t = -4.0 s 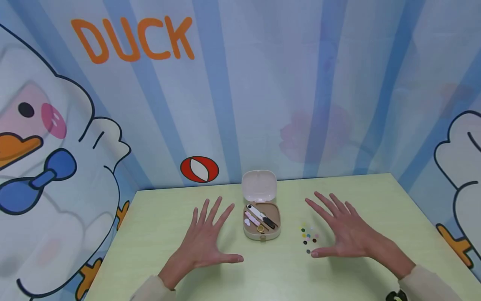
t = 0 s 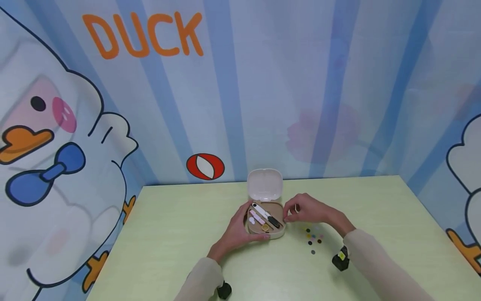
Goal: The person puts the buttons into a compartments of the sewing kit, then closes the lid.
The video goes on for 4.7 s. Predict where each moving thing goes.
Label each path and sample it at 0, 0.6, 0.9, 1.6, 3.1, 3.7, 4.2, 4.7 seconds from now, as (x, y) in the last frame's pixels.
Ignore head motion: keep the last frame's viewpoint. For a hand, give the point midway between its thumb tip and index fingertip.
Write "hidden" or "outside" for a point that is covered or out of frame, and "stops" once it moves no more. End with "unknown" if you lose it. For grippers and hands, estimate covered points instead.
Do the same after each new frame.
pink button: (322, 237) (322, 237) (322, 237) (322, 237) (322, 237) (326, 238) (323, 233) (308, 223)
right hand: (281, 215) (278, 213) (277, 212) (288, 208) (317, 232) (319, 232) (317, 228) (304, 219)

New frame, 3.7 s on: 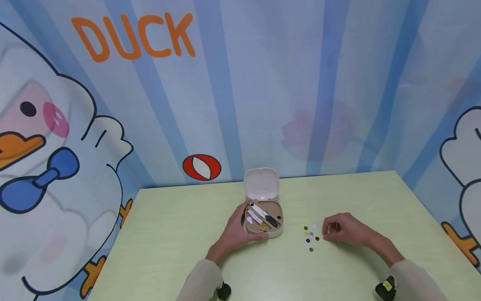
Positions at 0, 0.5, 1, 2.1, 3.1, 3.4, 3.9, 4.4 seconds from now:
pink button: (323, 235) (320, 231) (305, 220) hidden (274, 213) stops
right hand: (316, 230) (314, 225) (301, 217) (273, 208) (270, 206) (279, 204) (297, 210) (306, 218)

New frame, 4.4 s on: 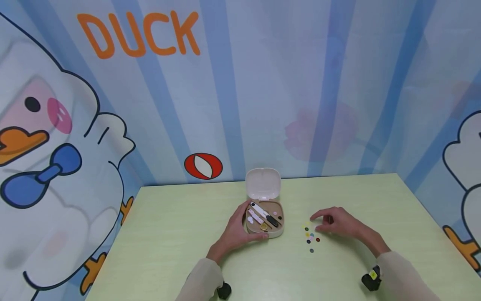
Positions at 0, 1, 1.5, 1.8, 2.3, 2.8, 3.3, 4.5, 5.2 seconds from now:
white button: (315, 227) (315, 228) (316, 228) (314, 228) (305, 220) (291, 215) (282, 213) stops
right hand: (307, 219) (311, 223) (310, 222) (308, 220) (300, 214) (287, 210) (279, 208) (274, 208) (275, 203)

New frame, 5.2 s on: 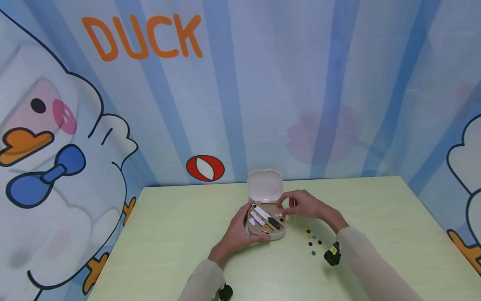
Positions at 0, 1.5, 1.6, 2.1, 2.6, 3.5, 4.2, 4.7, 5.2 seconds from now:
pale yellow button: (310, 227) (310, 227) (310, 227) (310, 227) (310, 228) (294, 216) (282, 210) stops
right hand: (276, 205) (302, 219) (303, 220) (304, 221) (305, 221) (290, 211) (277, 206) stops

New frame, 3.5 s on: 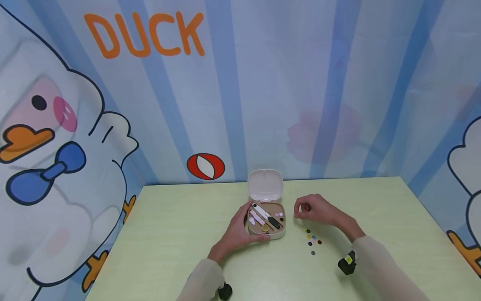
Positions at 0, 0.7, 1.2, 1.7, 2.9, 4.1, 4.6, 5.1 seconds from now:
pale yellow button: (295, 216) (282, 209) stops
right hand: (290, 211) (277, 206) (276, 206) (275, 205) (295, 216) (299, 223) stops

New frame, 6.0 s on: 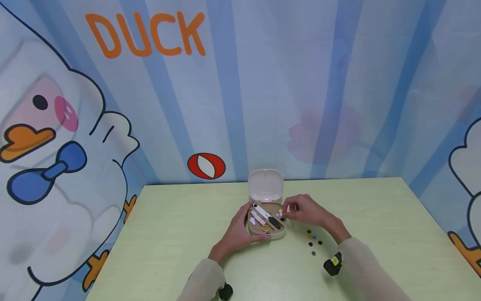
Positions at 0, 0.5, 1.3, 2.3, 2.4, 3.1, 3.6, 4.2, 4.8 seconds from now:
yellow button: (283, 215) hidden hidden (273, 212) stops
right hand: (279, 210) (274, 209) (271, 207) (271, 204) (273, 203) (293, 210) (301, 222) (304, 225) (304, 226)

